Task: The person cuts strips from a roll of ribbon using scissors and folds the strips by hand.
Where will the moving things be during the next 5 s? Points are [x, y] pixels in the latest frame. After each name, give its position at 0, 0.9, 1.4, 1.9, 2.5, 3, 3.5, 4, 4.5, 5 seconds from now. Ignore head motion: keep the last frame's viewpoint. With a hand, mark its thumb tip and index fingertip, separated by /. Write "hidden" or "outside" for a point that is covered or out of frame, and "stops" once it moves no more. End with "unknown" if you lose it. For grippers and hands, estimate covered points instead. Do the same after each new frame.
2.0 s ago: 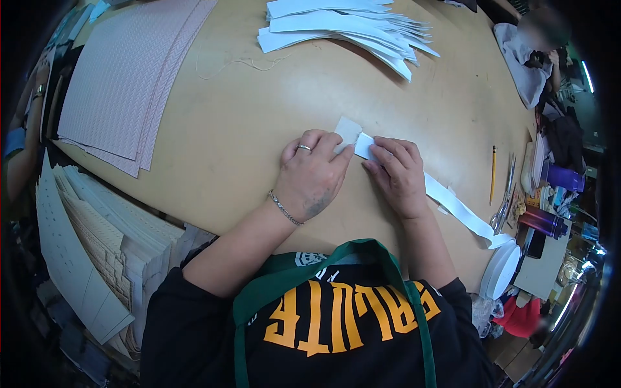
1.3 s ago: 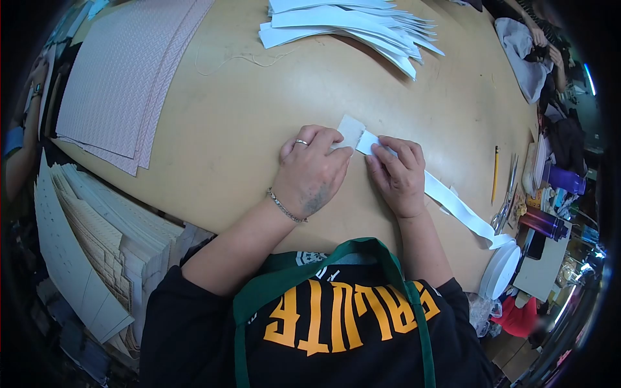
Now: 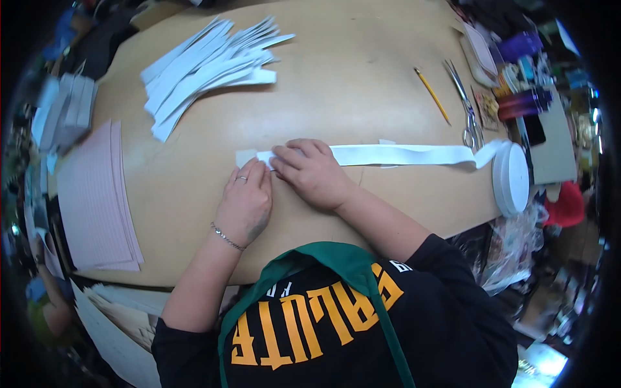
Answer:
metal scissors: [467, 109] [467, 109] [467, 109] [467, 109] [469, 108] [536, 141] [410, 240] [401, 231] [395, 218] [393, 211]
long unwound white ribbon: [388, 154] [374, 151] [409, 149] [392, 149] [388, 152] [386, 151] [386, 148] [387, 148] [385, 149] [382, 152]
left hand: [265, 185]/[265, 169] [285, 185]/[313, 154] [290, 188]/[322, 152] stops
right hand: [288, 177]/[282, 162] [378, 163]/[375, 156] [379, 167]/[374, 156] [470, 142]/[472, 142] [470, 131]/[472, 135] [546, 197]/[505, 180] [418, 274]/[404, 285] [401, 261]/[394, 277] [387, 249]/[388, 265] [385, 246]/[383, 262]

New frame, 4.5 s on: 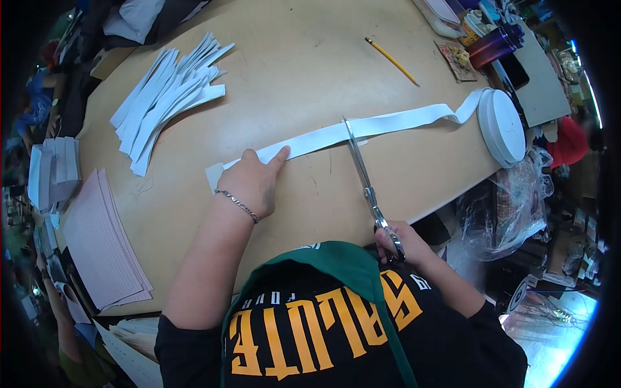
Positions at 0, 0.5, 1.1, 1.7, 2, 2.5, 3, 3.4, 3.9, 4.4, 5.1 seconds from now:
metal scissors: [371, 197] [369, 189] [370, 192] [371, 187] [370, 182] [381, 185] [428, 55] [419, 59] stops
long unwound white ribbon: [357, 128] [354, 132] [354, 136] [355, 134] [355, 133] [365, 130] [398, 119] [406, 118] [409, 117] [412, 118] [430, 110]
short white ribbon strip: hidden hidden hidden hidden hidden hidden [299, 145] [297, 146] [293, 148] [284, 152] [153, 88]
left hand: [256, 195]/[282, 152] [256, 193]/[282, 150] [255, 190]/[283, 149] [255, 191]/[283, 150] [256, 192]/[283, 150] [255, 193]/[283, 150] [256, 196]/[284, 149] [256, 198]/[282, 152] [257, 198]/[284, 150] [266, 185]/[264, 149] [135, 101]/[137, 97]
right hand: [370, 231]/[380, 247] [368, 228]/[374, 245] [363, 231]/[372, 245] [374, 223]/[383, 245] [369, 217]/[380, 240] [386, 228]/[395, 238] [432, 81]/[442, 84] [341, 167]/[344, 138] [336, 155]/[338, 129] [335, 142]/[334, 133] [338, 125]/[332, 101]

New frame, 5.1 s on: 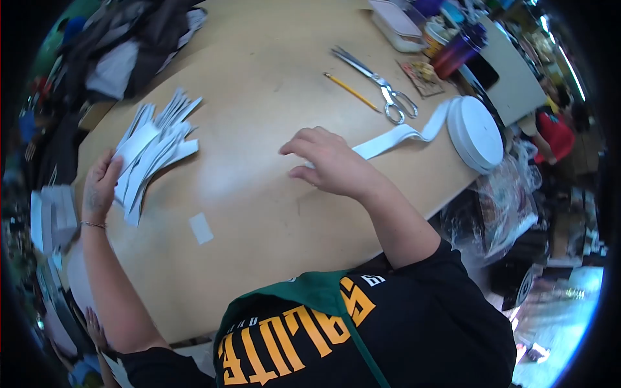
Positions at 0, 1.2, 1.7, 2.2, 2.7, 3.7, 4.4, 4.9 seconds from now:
long unwound white ribbon: [383, 143] [406, 138] [423, 155] [392, 191] [358, 244] [263, 244] [226, 243] [225, 242]
left hand: [119, 161]/[121, 156] [365, 164]/[349, 150] [371, 185]/[352, 181] [291, 282]/[287, 279] [289, 274]/[276, 264] [234, 247]/[230, 241] [226, 232]/[229, 227] [227, 233]/[230, 227]
right hand: [295, 173]/[287, 151] [461, 145]/[468, 122] [462, 149]/[468, 125] [493, 167]/[491, 155] [411, 197]/[416, 163] [303, 228]/[303, 224] [238, 227]/[235, 220] [237, 227]/[234, 220]

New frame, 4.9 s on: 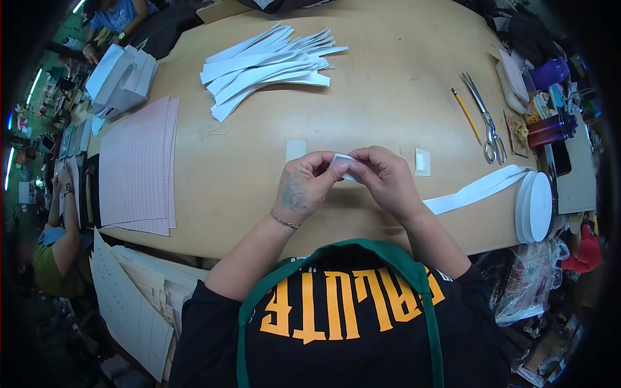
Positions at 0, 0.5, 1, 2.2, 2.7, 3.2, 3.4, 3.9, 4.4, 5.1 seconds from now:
long unwound white ribbon: [349, 169] [379, 182] [392, 163] [395, 159] [400, 160] [357, 162] [384, 162] [397, 158] [389, 157] [384, 154]
left hand: [343, 165]/[344, 162] [297, 147]/[301, 149] [301, 148]/[304, 150] [320, 155]/[321, 151] [321, 154]/[324, 152] [292, 146]/[295, 144] [320, 157]/[320, 160] [319, 156]/[319, 159] [300, 156]/[294, 151] [304, 169]/[302, 166]
right hand: [351, 166]/[349, 159] [404, 202]/[403, 188] [454, 175]/[458, 165] [326, 171]/[328, 144] [325, 172]/[330, 146] [367, 173]/[365, 158] [408, 165]/[411, 161] [337, 177]/[340, 159] [328, 168]/[327, 160] [326, 166]/[322, 155]

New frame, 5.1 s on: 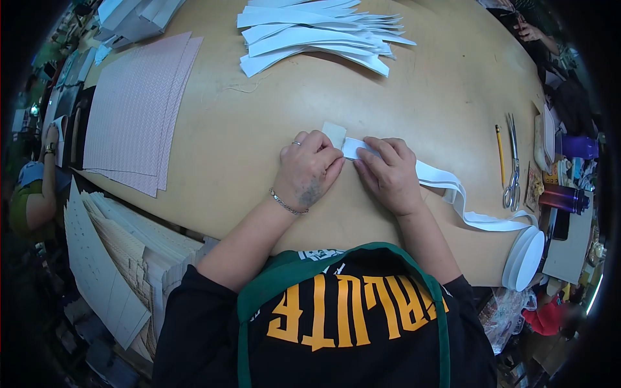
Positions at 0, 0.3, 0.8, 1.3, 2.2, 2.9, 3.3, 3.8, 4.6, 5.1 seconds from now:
long unwound white ribbon: [429, 176] [428, 179] [427, 178] [430, 179] [439, 180] [440, 179] [465, 189] [454, 191] [436, 185] [435, 184]
left hand: [337, 162]/[337, 158] [339, 162]/[337, 158] [337, 160]/[337, 157] [349, 147]/[346, 134] [351, 146]/[353, 142] [350, 147]/[351, 141] [352, 145]/[352, 142] [352, 146]/[351, 142] [334, 161]/[333, 154] [335, 160]/[335, 157]
right hand: [362, 165]/[363, 152] [360, 165]/[360, 153] [358, 165]/[358, 154] [358, 167]/[358, 154] [462, 225]/[473, 201] [484, 211]/[485, 198] [420, 189]/[422, 171] [395, 183]/[399, 169] [362, 167]/[364, 156] [361, 165]/[359, 151]

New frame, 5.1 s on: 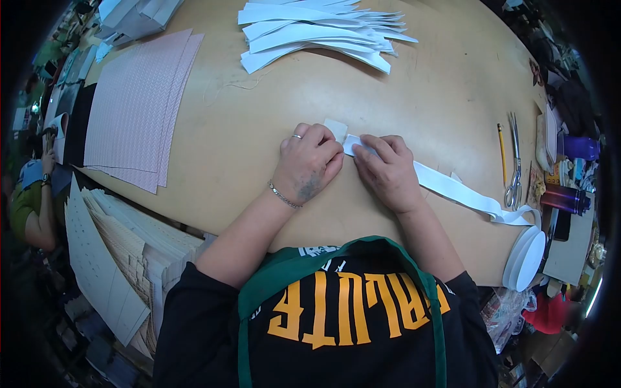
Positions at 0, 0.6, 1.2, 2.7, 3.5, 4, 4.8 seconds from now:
left hand: [336, 157]/[336, 154] [333, 152]/[332, 147] [335, 156]/[338, 151] [334, 154]/[335, 149] [336, 163]/[349, 148] [342, 166]/[339, 160] [346, 169]/[368, 151]
right hand: [362, 162]/[360, 148] [363, 161]/[354, 141] [358, 158]/[355, 142] [356, 160]/[353, 141] [356, 160]/[356, 144] [437, 197]/[445, 167] [447, 197]/[445, 186]

